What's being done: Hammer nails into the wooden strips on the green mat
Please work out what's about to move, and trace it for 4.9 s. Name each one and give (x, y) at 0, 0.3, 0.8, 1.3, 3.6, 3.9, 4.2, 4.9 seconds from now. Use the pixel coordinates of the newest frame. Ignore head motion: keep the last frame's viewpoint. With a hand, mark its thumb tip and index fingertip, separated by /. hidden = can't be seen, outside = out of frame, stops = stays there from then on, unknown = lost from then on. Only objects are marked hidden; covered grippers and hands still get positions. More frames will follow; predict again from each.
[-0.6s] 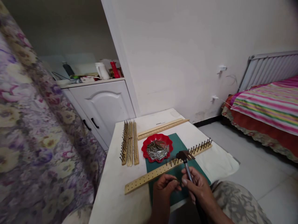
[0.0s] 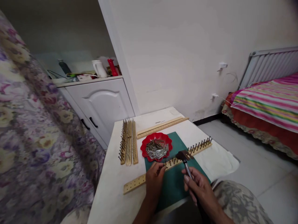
claw hammer: (189, 173) (188, 174) (182, 177) (177, 176) (185, 170) (185, 170) (187, 169) (188, 175)
left hand: (165, 166)/(166, 169) (165, 166)/(167, 168) (166, 166)/(168, 168) (166, 168)/(169, 170) (162, 145)/(162, 147) (162, 146)/(162, 148) unknown
right hand: (185, 174)/(184, 173) (186, 174)/(182, 173) (181, 175)/(176, 177) (177, 175)/(173, 177) (186, 172)/(181, 174) (185, 172)/(181, 175) (187, 171)/(183, 172) (188, 175)/(183, 176)

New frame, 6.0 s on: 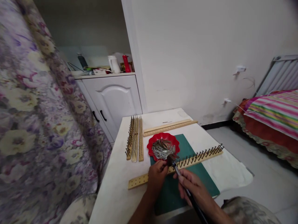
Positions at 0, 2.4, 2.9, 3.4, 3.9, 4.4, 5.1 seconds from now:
claw hammer: (181, 178) (189, 171) (192, 174) (193, 177) (191, 179) (185, 181) (186, 176)
metal nail: hidden hidden (163, 159) (169, 167) (170, 167) (170, 169) (168, 167)
right hand: (179, 174)/(175, 177) (188, 167)/(184, 171) (190, 169)/(185, 172) (192, 173)/(186, 175) (189, 176)/(184, 179) (184, 179)/(179, 183) (185, 175)/(182, 179)

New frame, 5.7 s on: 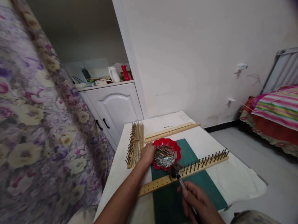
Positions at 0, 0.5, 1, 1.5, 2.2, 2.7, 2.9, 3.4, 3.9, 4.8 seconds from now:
claw hammer: (184, 189) (184, 189) (187, 190) (187, 190) (181, 189) (175, 189) (175, 189) (184, 188) (180, 201) (189, 182)
wooden strip partly filled with nails: (179, 176) (179, 176) (179, 176) (179, 176) (179, 176) (179, 176) (179, 176) (180, 176) (185, 173) (186, 173)
left hand: (154, 148)/(155, 150) (153, 151)/(154, 153) (157, 179)/(161, 179) (158, 180)/(162, 182) (166, 177)/(167, 177) (164, 179)/(165, 181) (164, 178)/(165, 181) (159, 189)/(160, 181) (164, 183)/(167, 180) (159, 148)/(160, 150)
right hand: (182, 188)/(179, 193) (182, 188)/(180, 193) (185, 188)/(182, 191) (184, 188)/(182, 192) (179, 186)/(176, 191) (171, 187)/(169, 190) (172, 186)/(169, 191) (182, 186)/(179, 189) (179, 202)/(177, 208) (189, 181)/(185, 185)

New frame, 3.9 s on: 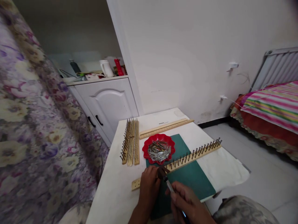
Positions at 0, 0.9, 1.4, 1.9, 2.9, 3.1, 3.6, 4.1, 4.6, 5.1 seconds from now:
claw hammer: (172, 191) (181, 173) (181, 171) (185, 173) (186, 175) (186, 175) (183, 179) (178, 181) (180, 178) (184, 172)
metal nail: hidden hidden hidden (154, 162) (165, 170) (166, 168) (168, 169) (167, 169) (167, 169) hidden
left hand: (158, 176)/(161, 173) (153, 144)/(155, 146) (156, 143)/(155, 145) (153, 166)/(155, 166) (162, 173)/(165, 175) (163, 172)/(166, 173) (167, 170)/(168, 173) (165, 172)/(167, 174) (166, 172)/(168, 174) (156, 151)/(157, 152)
right hand: (171, 192)/(170, 197) (181, 173)/(177, 176) (180, 172)/(177, 175) (184, 172)/(180, 174) (184, 172)/(180, 174) (183, 172)/(180, 174) (181, 176)/(178, 180) (176, 179)/(174, 184) (179, 177)/(176, 181) (181, 170)/(179, 174)

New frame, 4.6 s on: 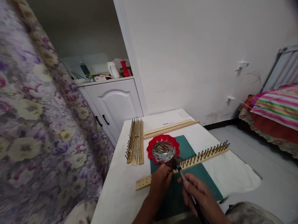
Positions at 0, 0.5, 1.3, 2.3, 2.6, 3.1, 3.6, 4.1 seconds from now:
claw hammer: (185, 180) (189, 174) (187, 172) (192, 175) (191, 178) (189, 177) (183, 179) (175, 181)
metal nail: hidden hidden hidden (154, 162) (163, 171) (167, 168) (168, 169) (166, 171)
left hand: (170, 173)/(172, 176) (160, 152)/(162, 153) (162, 141)/(163, 143) (152, 163)/(155, 163) (159, 173)/(162, 175) (164, 169)/(166, 171) (168, 169)/(168, 170) (165, 171)/(165, 176)
right hand: (183, 179)/(180, 183) (186, 172)/(184, 176) (185, 170)/(182, 176) (189, 171)/(186, 174) (187, 173)/(185, 177) (186, 174)/(183, 175) (180, 176)/(177, 179) (172, 178)/(170, 182)

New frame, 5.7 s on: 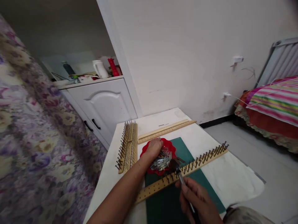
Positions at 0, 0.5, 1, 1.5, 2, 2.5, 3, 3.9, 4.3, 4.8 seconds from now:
claw hammer: (183, 184) (187, 191) (188, 197) (188, 198) (178, 206) (175, 205) (180, 200) (179, 193) (179, 194) (182, 197)
metal nail: hidden (146, 173) (161, 189) (163, 186) (164, 185) (164, 186) (163, 186) hidden hidden hidden
left hand: (160, 143)/(162, 146) (147, 174)/(149, 174) (157, 193)/(161, 194) (160, 190)/(163, 192) (163, 188)/(164, 192) (162, 189)/(164, 194) (160, 191)/(163, 192) (151, 154)/(152, 157) (151, 154)/(151, 157) (145, 155)/(146, 159)
right hand: (181, 184)/(178, 188) (185, 188)/(181, 190) (183, 192)/(181, 193) (183, 194)/(181, 195) (177, 206)/(173, 209) (172, 206)/(170, 209) (177, 197)/(174, 198) (177, 193)/(175, 197) stops

